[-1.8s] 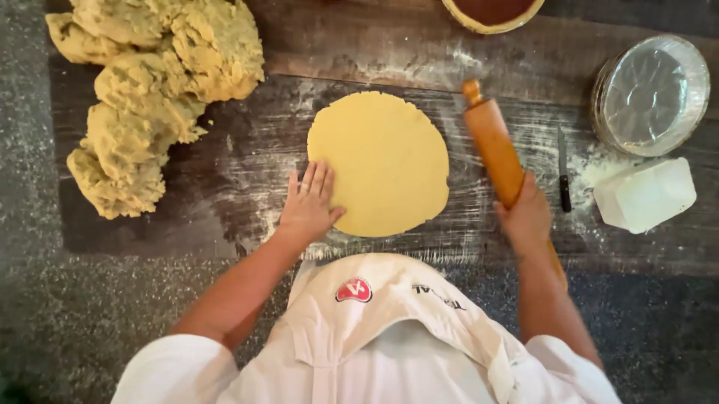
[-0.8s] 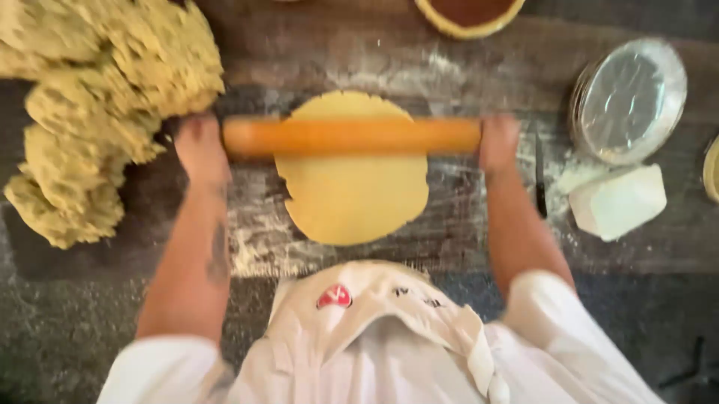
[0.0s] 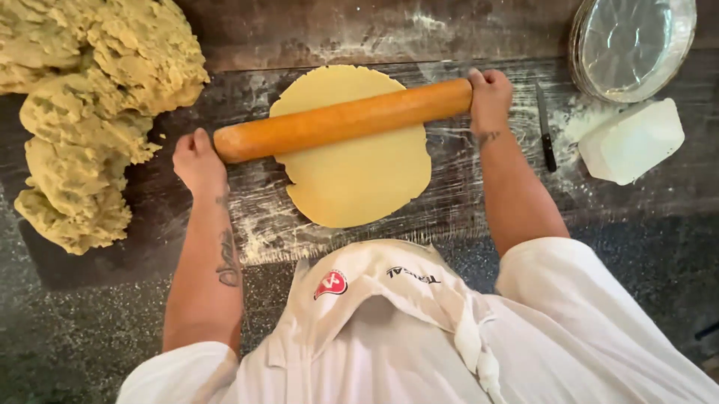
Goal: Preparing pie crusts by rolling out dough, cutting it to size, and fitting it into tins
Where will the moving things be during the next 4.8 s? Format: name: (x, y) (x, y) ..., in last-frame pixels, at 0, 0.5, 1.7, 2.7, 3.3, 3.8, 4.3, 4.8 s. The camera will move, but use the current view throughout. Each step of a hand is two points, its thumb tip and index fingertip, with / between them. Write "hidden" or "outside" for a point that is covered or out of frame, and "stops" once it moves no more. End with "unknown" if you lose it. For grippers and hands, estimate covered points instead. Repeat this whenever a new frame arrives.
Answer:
wooden rolling pin: (343, 120) (315, 138) (372, 198) (514, 158) (514, 158) (514, 158) (384, 147) (332, 140)
left hand: (202, 133)/(208, 142) (181, 186)/(192, 195) (239, 233)/(247, 244) (312, 103)/(298, 76) (280, 159)/(275, 162) (296, 167)/(283, 162) (218, 142)/(210, 130) (205, 170)/(210, 178)
right hand: (472, 73)/(473, 82) (425, 55)/(430, 65) (483, 142)/(486, 150) (435, 193)/(449, 172) (431, 137)/(428, 137) (458, 149)/(470, 140) (372, 163)/(366, 132) (459, 60)/(465, 81)

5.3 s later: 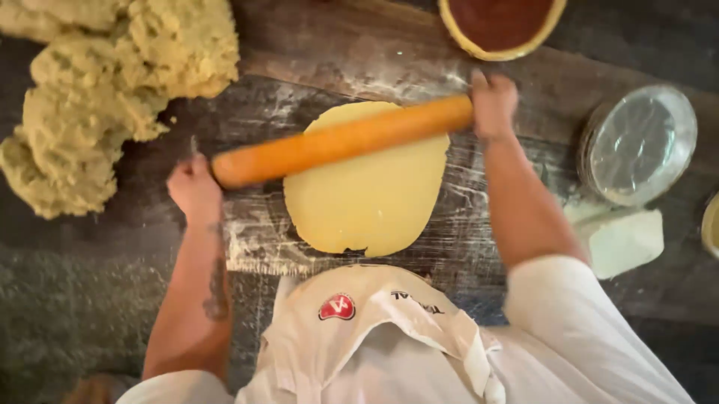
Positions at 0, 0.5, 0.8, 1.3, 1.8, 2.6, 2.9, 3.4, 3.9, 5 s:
wooden rolling pin: (343, 141) (371, 250) (375, 254) (456, 235) (503, 253) (503, 253) (503, 253) (455, 239) (374, 236) (368, 270)
rolled sheet of dough: (365, 180) (365, 180) (365, 180) (365, 180) (369, 177) (347, 184) (350, 174) (351, 185) stops
left hand: (198, 157)/(203, 166) (241, 257)/(243, 263) (237, 260)/(239, 265) (348, 192)/(324, 150) (342, 136)/(343, 126) (302, 234)/(303, 232) (301, 184)/(298, 183) (315, 211)/(304, 180) (241, 200)/(242, 211) (240, 277)/(242, 283)
right hand: (474, 73)/(475, 90) (475, 202)/(485, 221) (488, 218)/(490, 232) (437, 246)/(461, 216) (437, 247)/(450, 237) (452, 190)/(455, 188) (418, 217)/(422, 210) (433, 253)/(467, 217) (505, 225)/(494, 234) (480, 229)/(476, 243)

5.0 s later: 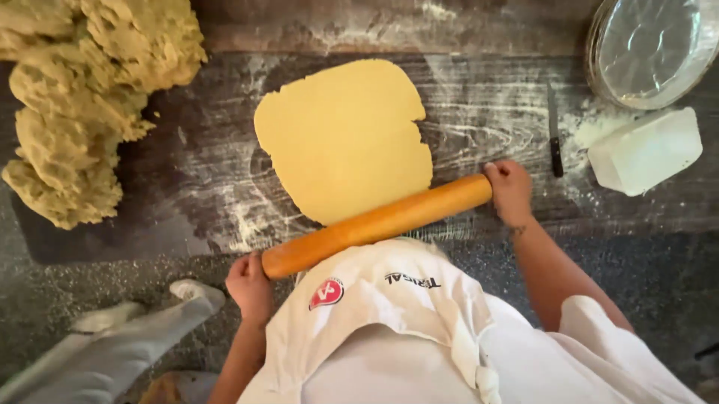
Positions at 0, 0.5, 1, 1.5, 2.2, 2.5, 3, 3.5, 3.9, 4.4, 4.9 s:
wooden rolling pin: (377, 226) (372, 230) (510, 150) (524, 163) stops
rolled sheet of dough: (345, 139) (345, 139) (348, 142) (347, 140) (352, 144) (351, 145) (308, 131) (301, 140) (293, 139) (259, 143) (360, 128)
foil pie tin: (657, 47) (657, 47) (657, 47) (657, 47) (657, 47) (657, 47) (657, 47) (655, 51) (607, 61) (384, 153) hidden
left hand: (257, 254)/(260, 259) (246, 228)/(249, 232) (316, 101)/(307, 77) (296, 112)/(280, 109) (293, 144)/(296, 147) (299, 174)/(294, 143) (376, 121)/(386, 96) (373, 139)/(382, 115) (316, 173)/(320, 149) (345, 153)/(345, 124) (408, 158)/(403, 123)
right hand: (489, 164)/(487, 180) (457, 190)/(464, 176) (490, 162)/(511, 138) (412, 194)/(415, 196) (414, 143)/(414, 141) (407, 172)/(409, 155) (449, 124)/(448, 99) (600, 92)/(596, 97) (546, 133)/(542, 147) (428, 165)/(446, 149) (475, 130)/(425, 125)

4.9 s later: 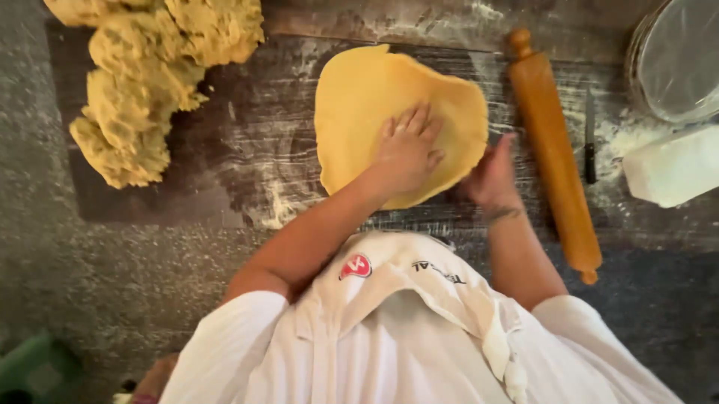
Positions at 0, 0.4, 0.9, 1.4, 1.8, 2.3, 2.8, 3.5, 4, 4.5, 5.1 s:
rolled sheet of dough: (393, 126) (409, 136) (408, 147) (400, 151) (401, 150) (401, 153) (395, 144) (375, 131) (378, 132) (368, 122) (367, 123)
black-handled knife: (590, 138) (590, 138) (590, 138) (590, 138) (590, 138) (590, 138) (590, 138) (590, 138) (587, 144) (549, 178) (352, 192)
left hand: (441, 154)/(438, 121) (346, 122)/(324, 109) (308, 99)/(347, 104) (339, 64)/(365, 75) (361, 60)/(375, 72) (356, 70)/(377, 90) (337, 76)/(358, 87) (304, 132)/(308, 122) (320, 162)/(323, 172) (310, 147)/(317, 140) (330, 167)/(331, 163)
right hand: (508, 131)/(457, 125) (456, 134)/(470, 115) (371, 150)/(375, 115) (363, 169)/(363, 131) (352, 160)/(367, 114) (368, 168)/(377, 133) (367, 158)/(360, 125) (383, 143)/(399, 92) (588, 169)/(598, 163) (552, 218)/(543, 191) (352, 193)/(351, 187)

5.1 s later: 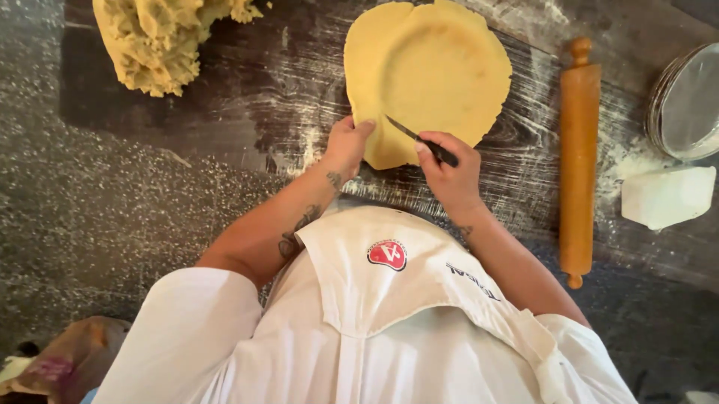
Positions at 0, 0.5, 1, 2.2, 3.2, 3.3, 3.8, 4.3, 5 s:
black-handled knife: (422, 141) (404, 135) (414, 150) (450, 165) (453, 169) (456, 167) (473, 158) (489, 150) (487, 148)
left hand: (377, 120)/(374, 117) (375, 120)/(373, 120) (365, 118)/(363, 116) (455, 131)/(469, 84) (467, 132)/(475, 100) stops
right hand: (417, 144)/(420, 137) (402, 140)/(403, 132) (417, 161)/(412, 151) (448, 168)/(441, 164) (447, 166)/(443, 167) (450, 165)/(447, 166) (466, 158)/(460, 157) (484, 149)/(477, 149) (484, 153)/(477, 148)

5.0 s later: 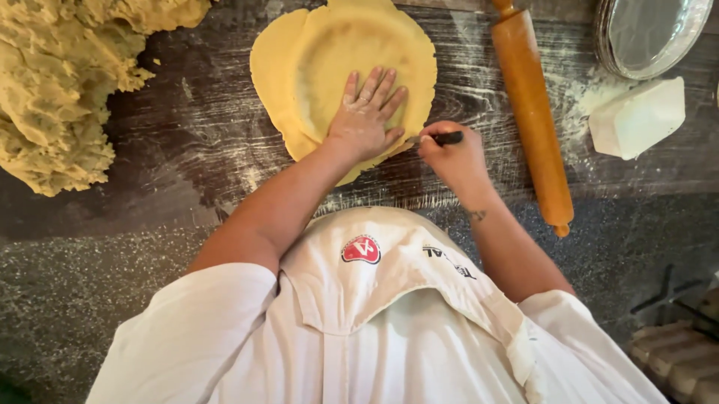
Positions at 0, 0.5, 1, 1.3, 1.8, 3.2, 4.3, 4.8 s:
black-handled knife: (429, 139) (439, 115) (445, 99) (447, 89) (451, 70) (437, 32) (419, 42) (409, 36)
left hand: (406, 128)/(405, 86) (405, 130)/(404, 87) (403, 128)/(404, 86) (404, 131)/(405, 88) (403, 131)/(403, 86) (400, 94)/(374, 49) (390, 82)/(384, 36) (398, 112)/(386, 61)
right hand: (427, 144)/(419, 141) (437, 118)/(429, 118) (441, 104)/(433, 107) (442, 87)/(440, 89) (446, 69)/(444, 69) (435, 30)/(430, 36) (412, 46)/(407, 42) (408, 46)/(398, 44)

